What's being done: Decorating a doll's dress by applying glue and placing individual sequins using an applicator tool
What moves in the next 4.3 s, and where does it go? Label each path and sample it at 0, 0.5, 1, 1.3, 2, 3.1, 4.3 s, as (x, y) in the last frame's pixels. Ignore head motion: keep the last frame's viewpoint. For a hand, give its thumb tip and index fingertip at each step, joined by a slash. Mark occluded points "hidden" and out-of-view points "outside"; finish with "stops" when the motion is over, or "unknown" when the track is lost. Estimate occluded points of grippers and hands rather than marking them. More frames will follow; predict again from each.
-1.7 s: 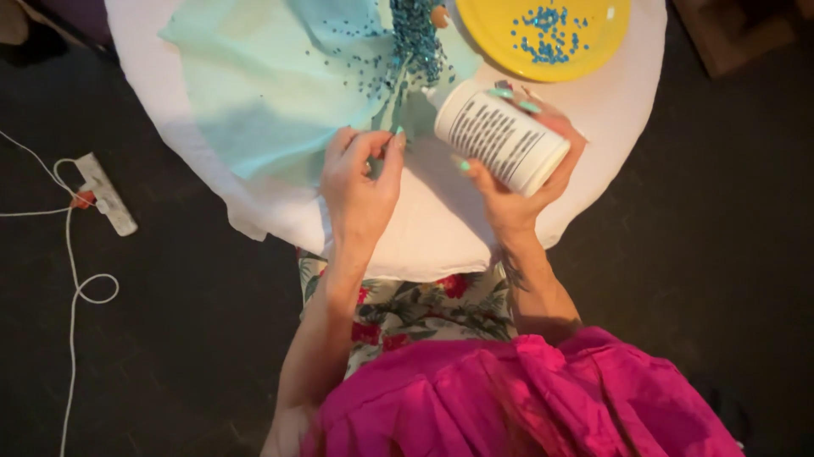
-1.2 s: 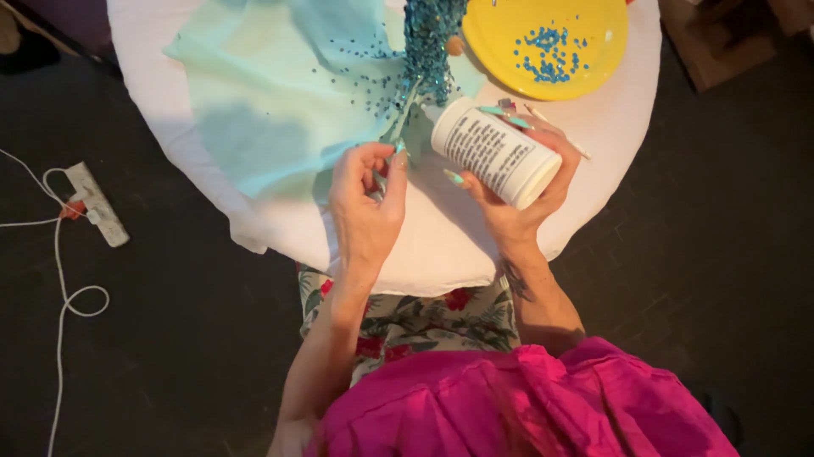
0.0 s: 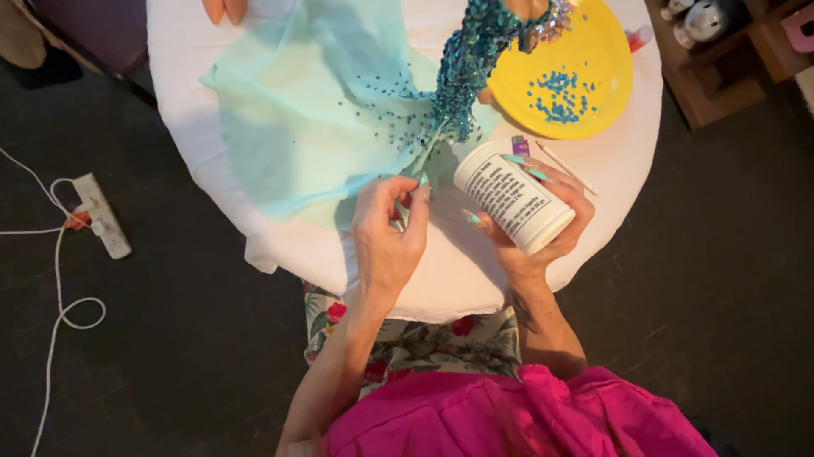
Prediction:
white glue bottle: (511, 194) (492, 204) (479, 200) (476, 197) (478, 210) (470, 214) (470, 206)
right hand: (471, 212)/(547, 185) (460, 203)/(522, 201) (474, 206)/(503, 204) (478, 207)/(500, 202) (475, 214)/(501, 217) (463, 218)/(491, 221) (459, 221)/(487, 210)

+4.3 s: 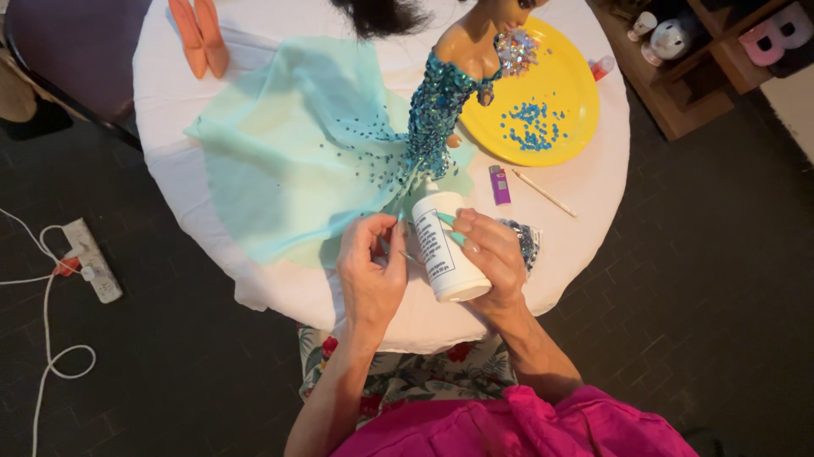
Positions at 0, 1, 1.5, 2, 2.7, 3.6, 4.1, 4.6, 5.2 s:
white glue bottle: (449, 244) (449, 246) (450, 249) (459, 254) (470, 250) (488, 337) (340, 328) (375, 340) (438, 327)
small white glue cap: hidden hidden hidden hidden hidden (409, 285) (409, 285) (411, 287) (498, 314)
left hand: (398, 225)/(394, 223) (394, 220)/(390, 221) (393, 220)/(388, 219) (393, 219)/(387, 220) (393, 219)/(387, 220) (463, 322)/(483, 322) (354, 337)/(332, 306) (413, 350)/(367, 312) (464, 346)/(442, 296)
right hand: (439, 259)/(465, 247) (435, 261)/(465, 246) (436, 264)/(465, 250) (443, 269)/(476, 255) (437, 266)/(493, 246) (487, 363)/(474, 369) (544, 263)/(556, 242) (393, 283)/(400, 265) (488, 314)/(486, 292)

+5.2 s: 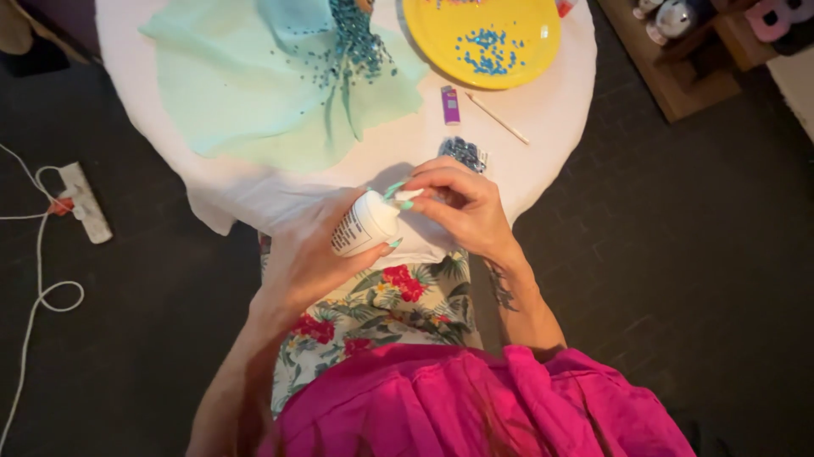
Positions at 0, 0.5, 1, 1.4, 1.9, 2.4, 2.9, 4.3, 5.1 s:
white glue bottle: (364, 223) (394, 217) (338, 189) (309, 186) (313, 190) stops
small white glue cap: (408, 196) (446, 201) (344, 182) (307, 178) (311, 182) (316, 183) stops
white sequin applicator pencil: (497, 119) (497, 119) (497, 119) (507, 122) (547, 124) (541, 37) (497, 20) (436, 40) (427, 51)
left hand: (391, 247)/(367, 190) (406, 237)/(403, 186) (387, 201)/(333, 150) (360, 201)/(307, 150) (359, 204)/(302, 154) (356, 207)/(299, 158) stops
right hand: (407, 205)/(406, 185) (437, 211)/(441, 192) (500, 128)/(526, 113) (517, 134)/(531, 133) (543, 115)/(551, 109) (537, 32)/(530, 31) (494, 13)/(487, 22) (435, 32)/(422, 32) (420, 45)/(413, 51)

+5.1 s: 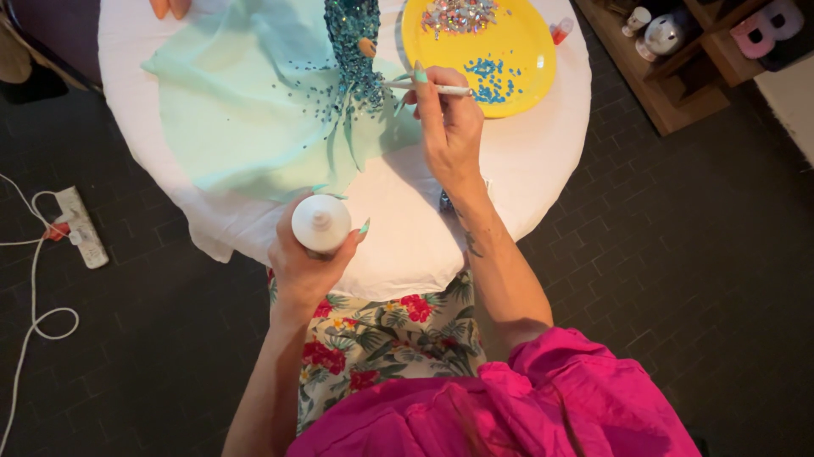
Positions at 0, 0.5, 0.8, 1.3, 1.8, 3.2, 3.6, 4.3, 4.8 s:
white sequin applicator pencil: (430, 88) (428, 89) (437, 86) (534, 37) (515, 58) (450, 96) (449, 96) (444, 92) (440, 92)
right hand: (424, 84)/(417, 88) (426, 85)/(417, 87) (435, 84)/(424, 76) (538, 30)/(528, 33) (518, 50)/(512, 53) (459, 89)/(446, 89) (459, 92)/(448, 90) (451, 88)/(441, 85) (447, 90)/(438, 85)

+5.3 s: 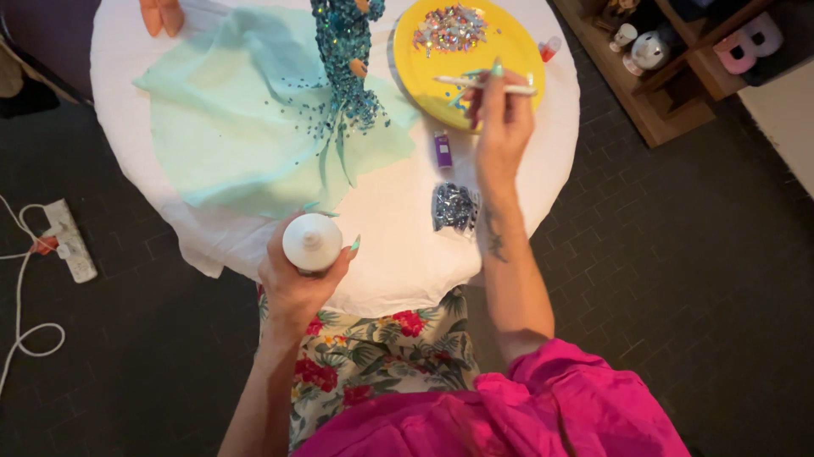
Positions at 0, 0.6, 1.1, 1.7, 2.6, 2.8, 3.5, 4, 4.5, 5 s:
white sequin applicator pencil: (485, 84) (521, 85) (522, 87) (466, 116) (427, 117) (426, 117) (425, 118) (538, 92) (530, 91) (523, 95)
right hand: (494, 80)/(480, 79) (525, 75)/(519, 79) (529, 76)/(519, 82) (476, 106)/(461, 108) (432, 112)/(422, 108) (431, 111)/(420, 107) (430, 113)/(420, 109) (550, 83)/(531, 86) (536, 81)/(527, 84) (529, 85)/(520, 88)

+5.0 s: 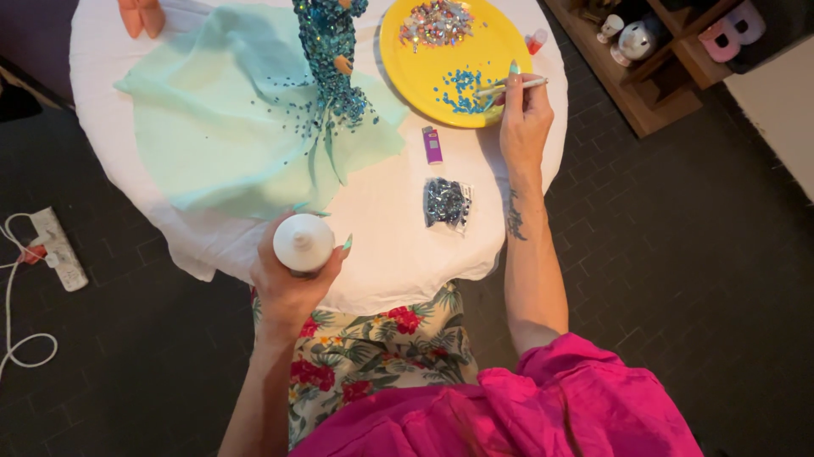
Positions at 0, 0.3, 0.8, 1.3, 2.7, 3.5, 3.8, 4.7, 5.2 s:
white sequin applicator pencil: (511, 88) (516, 88) (467, 93) (430, 110) (420, 118) (421, 116) (473, 93) (506, 80) (502, 80)
right hand: (516, 77)/(508, 81) (528, 78)/(517, 81) (479, 85)/(465, 89) (440, 103)/(429, 104) (426, 110)/(414, 109) (426, 108)/(415, 108) (481, 85)/(468, 86) (511, 70)/(502, 73) (507, 70)/(498, 73)

